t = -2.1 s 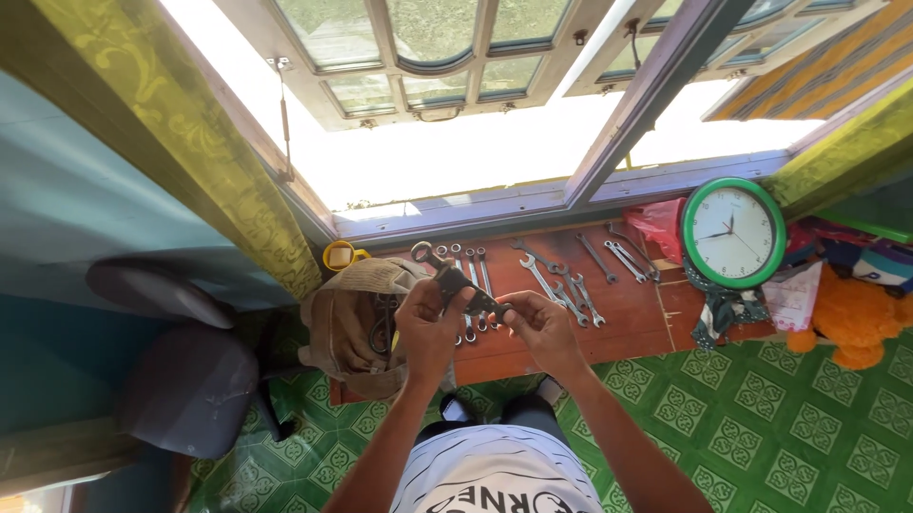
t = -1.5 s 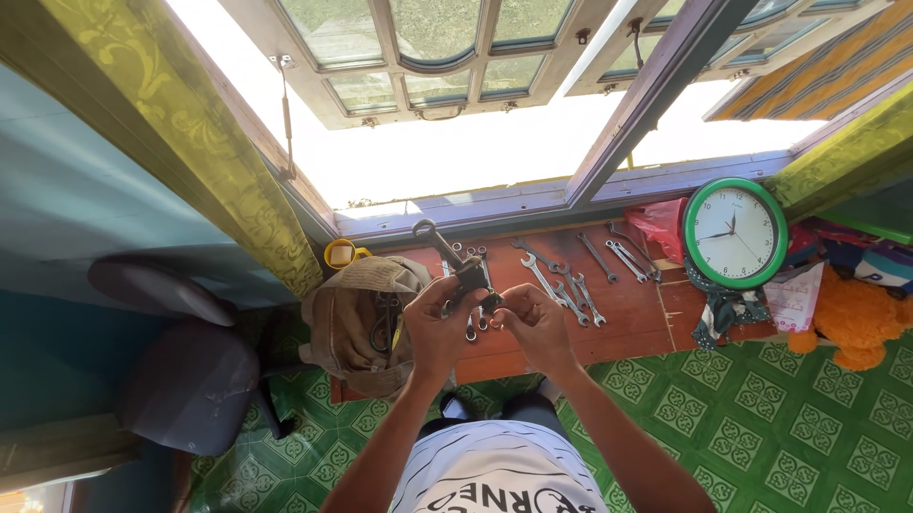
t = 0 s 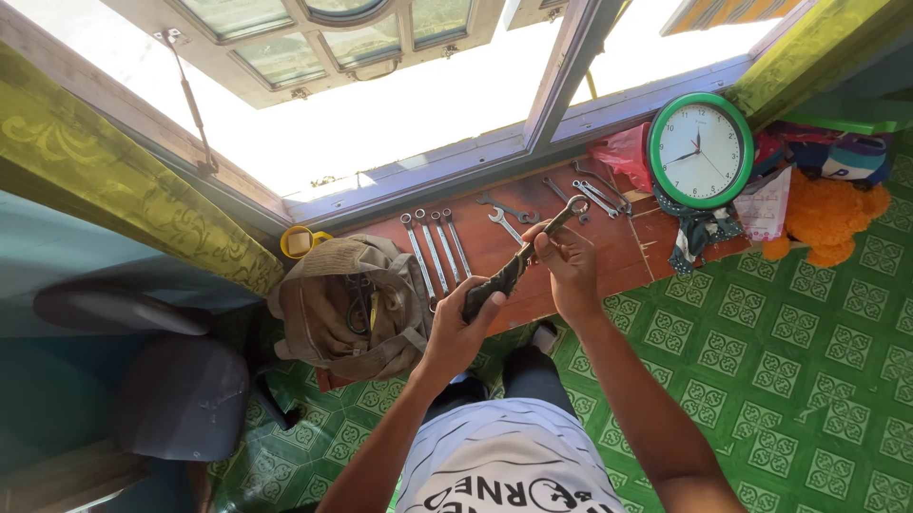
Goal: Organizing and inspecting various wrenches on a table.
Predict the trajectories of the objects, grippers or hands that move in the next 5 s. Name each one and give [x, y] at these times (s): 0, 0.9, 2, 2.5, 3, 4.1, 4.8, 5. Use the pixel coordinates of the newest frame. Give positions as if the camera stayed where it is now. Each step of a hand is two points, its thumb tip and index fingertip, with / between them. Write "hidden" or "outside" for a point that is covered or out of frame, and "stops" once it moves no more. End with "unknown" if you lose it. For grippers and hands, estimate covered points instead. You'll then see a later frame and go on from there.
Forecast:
silver combination wrench: [542, 239] [615, 236] [673, 249] [712, 252] [706, 257] [700, 272] [687, 261] [666, 269]
small dark green dotted rag: [494, 286] [571, 316] [623, 306] [629, 315] [620, 318] [646, 341] [606, 328] [612, 335]
left hand: [502, 296]/[500, 296] [549, 295]/[575, 326] [634, 310]/[627, 297] [646, 323]/[632, 304] [639, 316]/[628, 309] [667, 333]/[652, 310] [614, 326]/[601, 314] [626, 331]/[621, 317]
right hand: [541, 235]/[527, 239] [624, 230]/[608, 236] [673, 254]/[648, 247] [709, 248]/[691, 244] [684, 284]/[679, 245] [652, 302]/[670, 261] [670, 268]/[667, 248] [650, 279]/[651, 265]

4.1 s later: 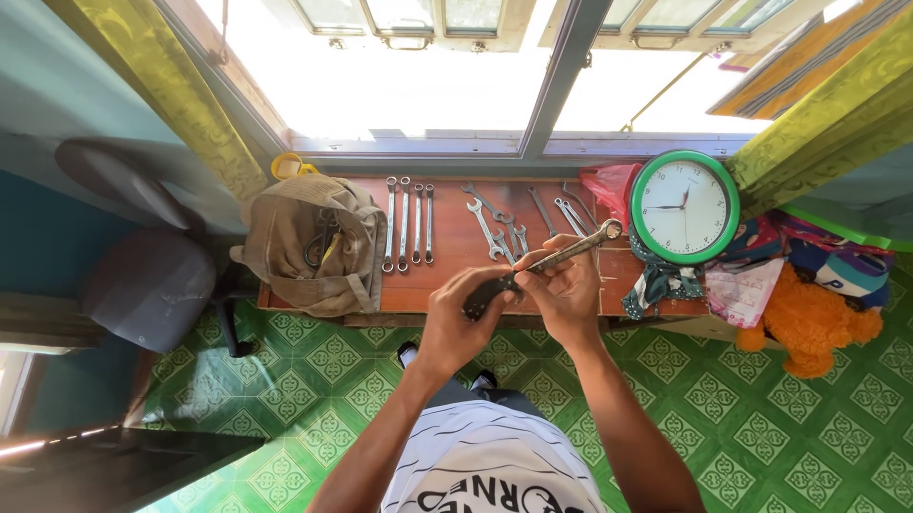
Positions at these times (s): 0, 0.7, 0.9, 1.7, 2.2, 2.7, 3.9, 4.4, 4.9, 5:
silver combination wrench: [562, 254] [562, 247] [550, 255] [511, 227] [469, 185] [441, 175] [417, 192] [485, 194] [515, 215] [520, 219]
small dark green dotted rag: [488, 294] [472, 284] [468, 285] [448, 258] [412, 218] [387, 198] [378, 211] [434, 222] [451, 244] [453, 247]
left hand: [508, 293]/[502, 268] [479, 284]/[472, 271] [482, 286]/[481, 272] [465, 262]/[465, 242] [428, 230]/[425, 198] [395, 199]/[400, 182] [400, 209]/[403, 194] [445, 230]/[446, 211] [464, 252]/[462, 234] [466, 255]/[463, 235]
right hand: [521, 276]/[549, 243] [546, 249]/[554, 235] [532, 259]/[540, 249] [497, 235]/[506, 224] [456, 191]/[463, 177] [428, 178]/[445, 159] [409, 198]/[412, 190] [477, 196]/[477, 196] [512, 211]/[512, 211] [517, 217]/[516, 217]

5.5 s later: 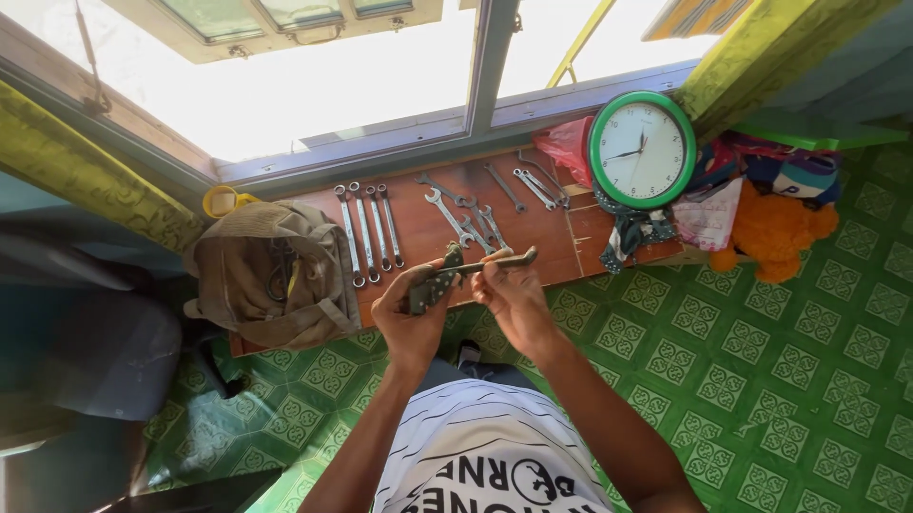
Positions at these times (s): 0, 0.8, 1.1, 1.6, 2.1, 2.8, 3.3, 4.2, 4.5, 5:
silver combination wrench: [484, 265] [416, 238] [415, 235] [431, 228] [428, 212] [413, 214] [413, 222] [410, 211] [402, 205] [412, 208]
small dark green dotted rag: [434, 284] [427, 279] [418, 284] [406, 293] [375, 301] [348, 314] stops
left hand: [452, 280]/[440, 260] [427, 285]/[426, 252] [422, 286]/[426, 258] [412, 292]/[412, 270] [379, 296]/[379, 288] [353, 305]/[337, 327] [350, 308]/[332, 329] stops
right hand: [492, 267]/[485, 265] [447, 289]/[448, 282] [458, 255]/[449, 251] [432, 228]/[422, 226] [428, 204]/[419, 201] [412, 222]/[405, 199] [413, 224]/[404, 208] [407, 214]/[401, 204] [397, 209]/[400, 201] [408, 209]/[407, 208]

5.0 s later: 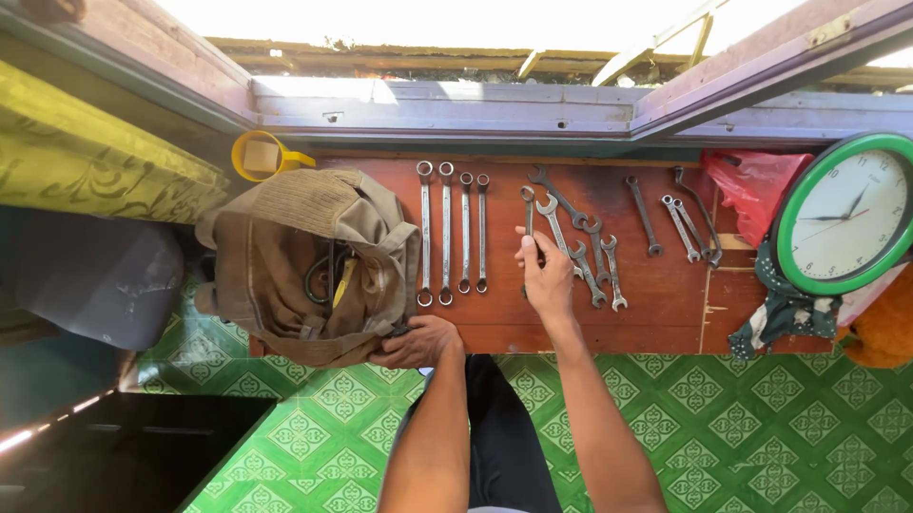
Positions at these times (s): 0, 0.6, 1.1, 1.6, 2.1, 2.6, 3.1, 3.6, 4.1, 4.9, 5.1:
silver combination wrench: [528, 237] [509, 240] [503, 236] [502, 233] [502, 232] [499, 233] stops
right hand: [524, 239]/[518, 230] [509, 251]/[514, 234] [507, 242]/[510, 232] [506, 238]/[509, 231] [503, 237]/[510, 229] [502, 237]/[507, 230] [503, 241]/[507, 233] [502, 240]/[506, 234] [503, 240]/[508, 238] [567, 287]/[570, 281] [587, 294]/[589, 289]

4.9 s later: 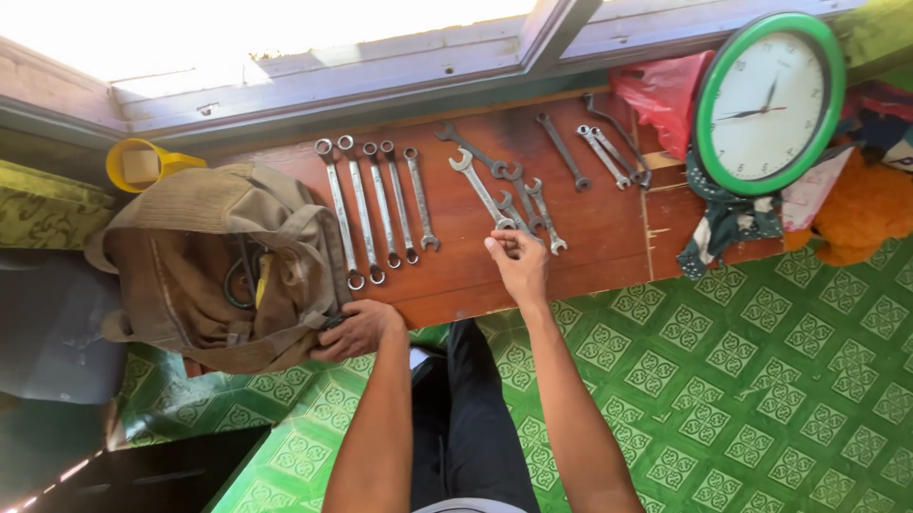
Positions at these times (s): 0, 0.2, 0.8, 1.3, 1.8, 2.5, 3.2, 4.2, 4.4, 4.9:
small dark green dotted rag: [332, 321] [327, 322] [390, 290] [403, 242] [453, 204] [460, 243] [392, 354] [365, 428] [371, 408] [395, 366]
dark combination wrench: [562, 151] [562, 151] [562, 151] [540, 148] [537, 152] [530, 196] [431, 343] [405, 403] [403, 409] [436, 360]
left hand: [342, 311]/[324, 334] [334, 314]/[320, 334] [414, 274]/[366, 297] [428, 234]/[390, 238] [467, 207]/[456, 194] [448, 244]/[453, 242] [371, 363]/[391, 340] [366, 450]/[356, 406] [363, 427]/[361, 389] [358, 374]/[379, 328]
right hand: [489, 239]/[493, 232] [511, 241]/[513, 236] [546, 192]/[551, 185] [542, 155]/[550, 140] [544, 159]/[552, 150] [528, 197]/[525, 193] [427, 390]/[421, 374] [403, 454]/[402, 417] [385, 472]/[390, 440] [444, 412]/[436, 397]

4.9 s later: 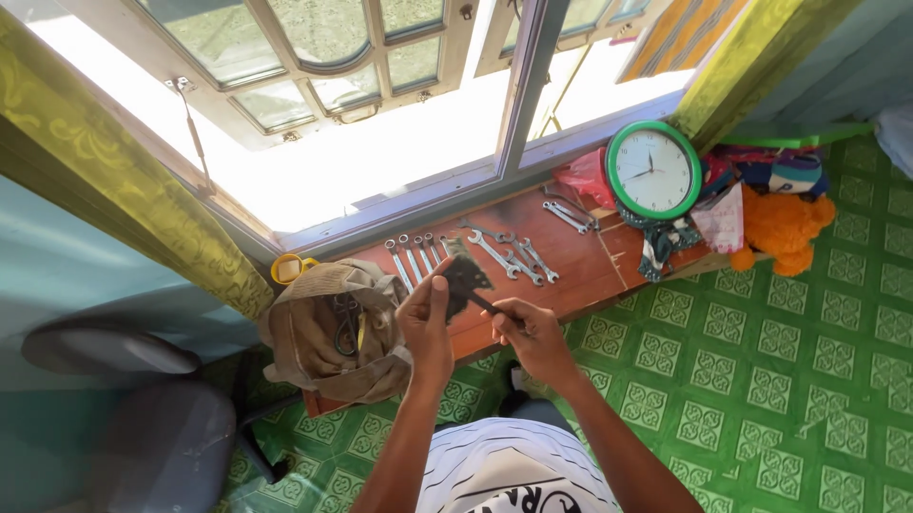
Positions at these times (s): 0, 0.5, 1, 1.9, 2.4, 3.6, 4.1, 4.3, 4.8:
small dark green dotted rag: [461, 279] [510, 235] [506, 211] [495, 221] [469, 290] [445, 349] [450, 366] [438, 359] [468, 344]
dark combination wrench: [484, 304] [520, 257] [505, 215] [454, 204] [465, 227] [482, 292] [472, 302] [471, 306] [510, 284]
left hand: [442, 280]/[448, 263] [508, 254]/[492, 218] [501, 211]/[488, 195] [480, 223]/[479, 212] [459, 275]/[458, 263] [425, 331]/[430, 335] [449, 360]/[444, 348] [450, 352]/[445, 344] [461, 332]/[463, 324]
right hand: [495, 317]/[488, 316] [533, 277]/[523, 289] [539, 253]/[529, 255] [491, 256]/[483, 252] [464, 243]/[455, 246] [465, 315]/[459, 301] [457, 329]/[454, 317] [456, 339]/[450, 322] [497, 302]/[493, 291]

